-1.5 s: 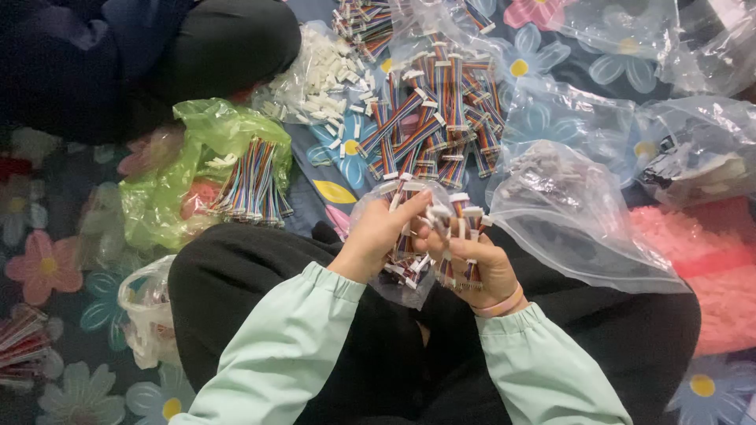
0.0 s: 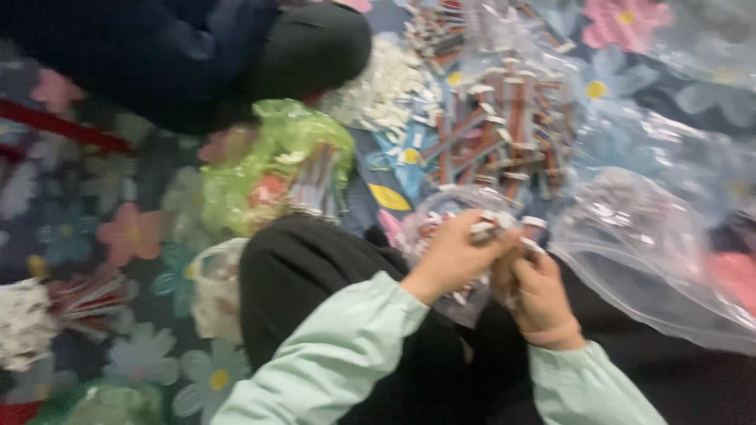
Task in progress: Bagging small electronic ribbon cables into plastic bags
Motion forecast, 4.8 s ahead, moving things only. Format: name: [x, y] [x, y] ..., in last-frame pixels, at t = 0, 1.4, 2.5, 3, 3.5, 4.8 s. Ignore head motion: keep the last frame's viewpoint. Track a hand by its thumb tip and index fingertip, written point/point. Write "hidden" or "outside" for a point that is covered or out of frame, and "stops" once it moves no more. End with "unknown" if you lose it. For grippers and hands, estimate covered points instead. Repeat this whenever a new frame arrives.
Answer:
large bundle of ribbon cables: [514, 250] [497, 254] [557, 252] [520, 258] [531, 255] [525, 296]
left hand: [522, 236]/[502, 238] [520, 241]/[509, 186] [444, 252]/[453, 252] [480, 250]/[483, 236] [464, 262]/[458, 255] [469, 243]/[466, 242]
right hand: [504, 260]/[512, 275] [480, 249]/[476, 261] [525, 235]/[523, 234] [481, 266]/[491, 251] [500, 246]/[509, 246] [519, 318]/[518, 317]

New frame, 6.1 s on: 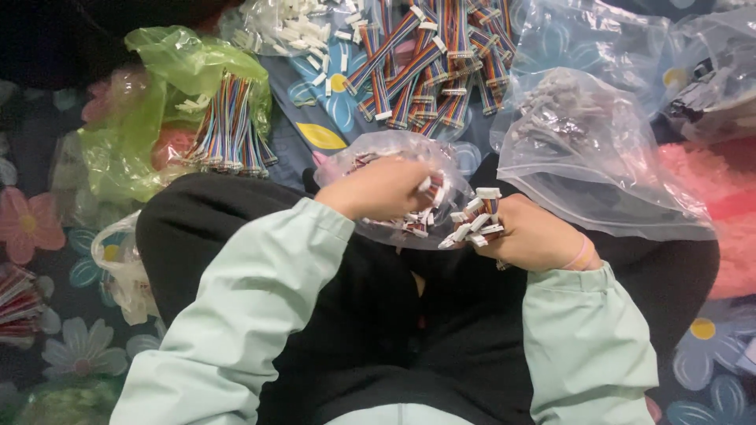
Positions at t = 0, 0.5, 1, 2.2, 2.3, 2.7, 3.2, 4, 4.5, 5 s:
large bundle of ribbon cables: [480, 221] [481, 227] [487, 223] [491, 218] [491, 212] [504, 197] [504, 203] [496, 201] [495, 201] [519, 172]
left hand: [431, 202]/[429, 197] [438, 211]/[440, 207] [410, 215]/[420, 211] [432, 173]/[421, 171] [433, 167]/[416, 165] [392, 148]/[389, 139] [414, 148]/[396, 130] [395, 153]/[390, 146] [379, 183]/[378, 168] [406, 197]/[396, 190]
right hand: [473, 244]/[479, 244] [477, 250]/[472, 247] [476, 246]/[475, 244] [476, 239]/[464, 233] [473, 234]/[467, 222] [475, 215]/[463, 205] [477, 218]/[465, 210] [473, 216]/[460, 206] [473, 214]/[461, 206] [471, 185]/[471, 174]

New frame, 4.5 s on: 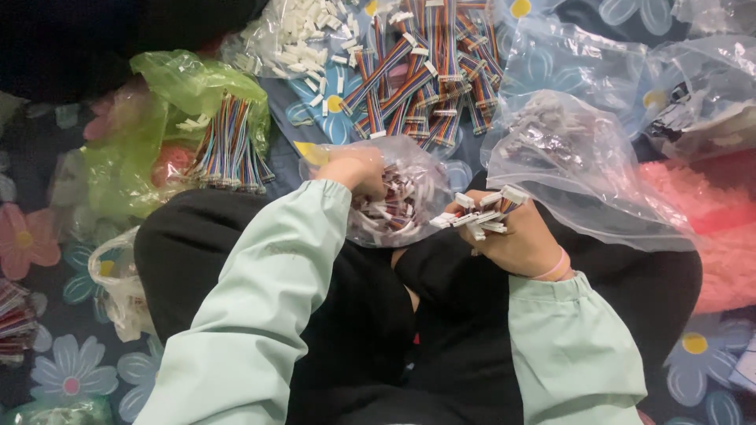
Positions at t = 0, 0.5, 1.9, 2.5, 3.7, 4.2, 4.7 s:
large bundle of ribbon cables: [484, 214] [506, 185] [504, 202] [459, 194] outside outside outside
left hand: [371, 197]/[370, 182] [398, 210]/[388, 204] [425, 160]/[412, 163] [443, 193]/[431, 176] outside/[392, 384] outside [525, 413]/[547, 366]
right hand: [463, 226]/[452, 219] [461, 198]/[460, 188] [463, 189]/[472, 185] [443, 183]/[445, 173] unknown

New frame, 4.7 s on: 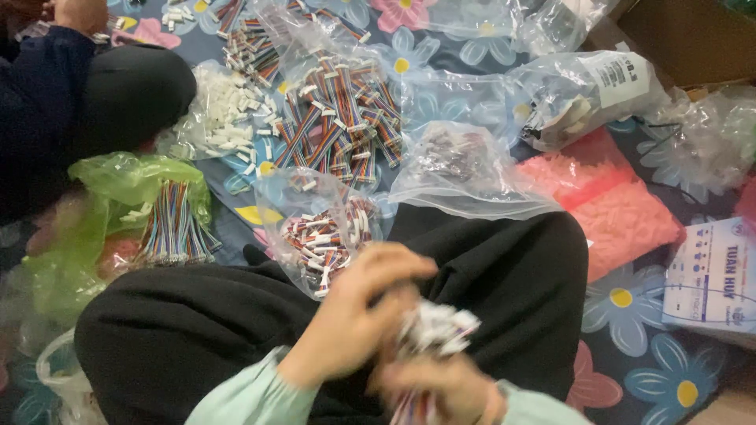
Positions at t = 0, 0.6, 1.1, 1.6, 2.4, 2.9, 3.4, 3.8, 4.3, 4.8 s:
large bundle of ribbon cables: [428, 354] [442, 165] [432, 175] [432, 177] [432, 196] [428, 190] [422, 182] stops
large clear zip bag: [461, 172] [447, 181] [452, 176] [444, 173] [449, 181] [435, 171] stops
small bunch of ribbon cables: hidden hidden hidden hidden hidden hidden [338, 249] [356, 243] [357, 238] [388, 218]
left hand: [415, 304]/[428, 275] [409, 196]/[401, 165] [427, 214]/[408, 156] [435, 224]/[423, 169] [356, 234]/[364, 231] [323, 230]/[320, 225] [331, 265]/[319, 267] [333, 210]/[328, 216] [313, 213]/[319, 218] [318, 215]/[326, 215]
right hand: [408, 351]/[403, 352] [417, 199]/[417, 168] [447, 192]/[442, 185] [418, 194]/[426, 173] [423, 173]/[405, 160] [409, 219]/[390, 208] [330, 214]/[308, 214] [326, 253]/[342, 202] [331, 245]/[338, 196] [362, 207]/[364, 181]

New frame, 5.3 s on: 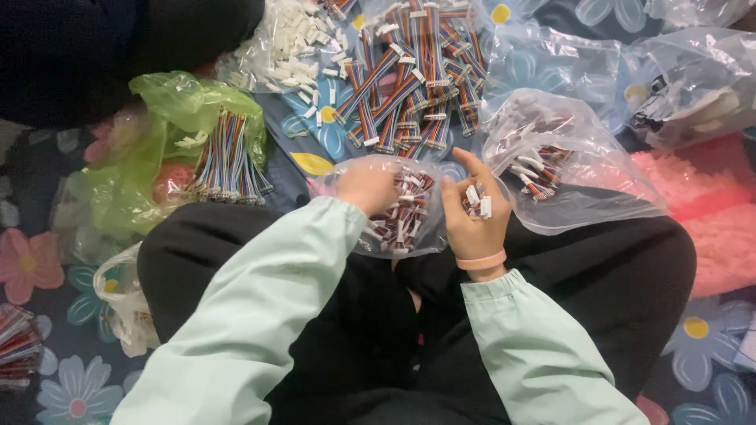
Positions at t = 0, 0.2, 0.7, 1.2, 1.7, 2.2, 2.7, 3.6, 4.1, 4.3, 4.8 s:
small clear plastic bag of cables: [396, 207] [393, 203] [395, 204] [392, 207] [395, 210] [391, 212] [376, 197] stops
handful of ribbon cables: hidden hidden hidden hidden [409, 183] [400, 181] [366, 210] [326, 197] [367, 213] [383, 232] [386, 226]
left hand: [400, 190]/[392, 182] [391, 187]/[380, 182] [412, 177]/[407, 172] [399, 195]/[385, 176] [408, 191]/[395, 204] [414, 209]/[410, 197] [399, 237]/[391, 206] [352, 180]/[359, 177] [398, 233]/[391, 214] [392, 237]/[395, 228] [382, 227]/[391, 215]
right hand: [446, 178]/[457, 152] [442, 178]/[454, 151] [449, 177]/[455, 152] [445, 177]/[452, 150] [449, 177]/[453, 155] [437, 181]/[440, 161] [420, 192]/[432, 174] [418, 201]/[415, 196] [414, 211]/[416, 205] [413, 207]/[415, 202] [420, 200]/[427, 196]

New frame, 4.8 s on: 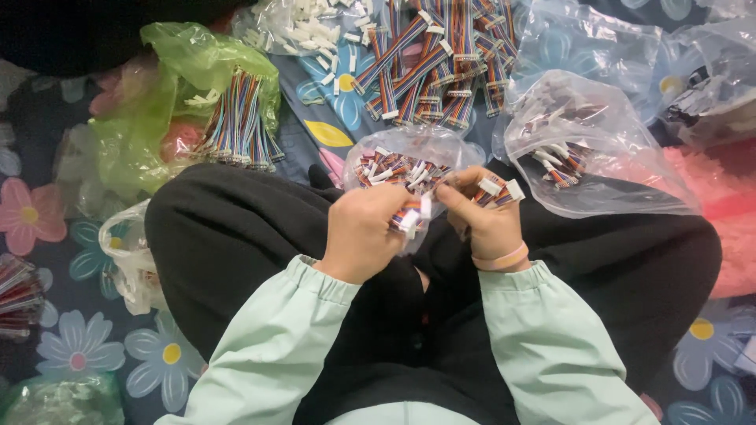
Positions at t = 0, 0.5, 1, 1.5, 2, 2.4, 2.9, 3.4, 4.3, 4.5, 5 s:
small clear plastic bag of cables: [408, 177] [408, 177] [408, 177] [408, 177] [408, 177] [408, 177] [408, 177] [408, 177] [429, 191] [448, 166] [454, 188]
small bunch of ribbon cables: [496, 192] [469, 209] [457, 211] [438, 192] [436, 199] [415, 174] hidden hidden hidden hidden hidden
handful of ribbon cables: [409, 214] [349, 175] [349, 175] [378, 187] [394, 231] [386, 194] [332, 157] [315, 168] [370, 193] [367, 179] [370, 169]
left hand: [404, 215]/[415, 203] [373, 156]/[383, 173] [375, 159]/[381, 182] [407, 199]/[399, 189] [384, 226]/[412, 209] [399, 218]/[396, 190] [369, 171]/[353, 157] [349, 170]/[338, 167] [362, 209]/[373, 174] [359, 200]/[367, 154] [375, 188]/[377, 154]
right hand: [444, 189]/[453, 186] [419, 206]/[418, 186] [418, 186]/[400, 171] [426, 171]/[409, 161] [419, 177]/[393, 175] [389, 212]/[381, 195] [384, 207]/[351, 176] [394, 196]/[375, 187] [382, 189]/[384, 186] [386, 205]/[404, 159] [416, 224]/[418, 201]

